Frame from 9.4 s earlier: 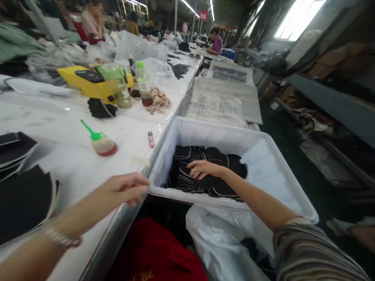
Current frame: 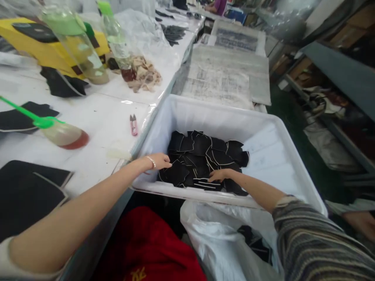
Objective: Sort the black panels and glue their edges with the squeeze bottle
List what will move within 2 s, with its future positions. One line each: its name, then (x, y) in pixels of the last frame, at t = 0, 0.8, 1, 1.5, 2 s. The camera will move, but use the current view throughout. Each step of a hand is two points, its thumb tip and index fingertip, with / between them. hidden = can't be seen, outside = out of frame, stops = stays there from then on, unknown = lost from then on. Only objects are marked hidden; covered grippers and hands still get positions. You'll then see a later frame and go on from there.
bunch of black panels: (196, 172) (188, 168) (185, 167) (175, 168) (175, 169)
left hand: (169, 165)/(169, 163) (174, 154)/(171, 153) (171, 149)/(170, 148) (170, 125)/(173, 125) (171, 122)/(174, 124)
right hand: (208, 182)/(209, 178) (198, 170)/(196, 168) (188, 165)/(186, 166) (173, 162)/(169, 162) (172, 157)/(170, 156)

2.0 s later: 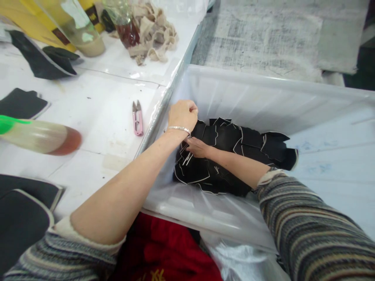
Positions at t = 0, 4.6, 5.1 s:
squeeze bottle with green nozzle: (42, 137) (45, 135) (23, 124)
bunch of black panels: (193, 165) (28, 146) (28, 146)
right hand: (191, 152)/(188, 150) (13, 161)/(62, 108) outside/(26, 115)

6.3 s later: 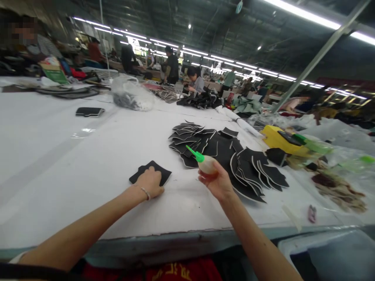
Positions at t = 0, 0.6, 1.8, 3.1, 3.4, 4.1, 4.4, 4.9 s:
squeeze bottle with green nozzle: (207, 165) (199, 168) (239, 166) (199, 165) (196, 164) (181, 160) (179, 161) (182, 158)
left hand: (160, 187)/(157, 181) (160, 177)/(161, 180) (208, 232)/(208, 234) (157, 180)/(154, 175) unknown
right hand: (212, 161)/(206, 160) (197, 169)/(205, 157) (245, 160)/(239, 157) (196, 164)/(201, 156) (193, 164)/(199, 155) (174, 166)/(178, 151) (173, 165)/(177, 152) (176, 163)/(180, 151)

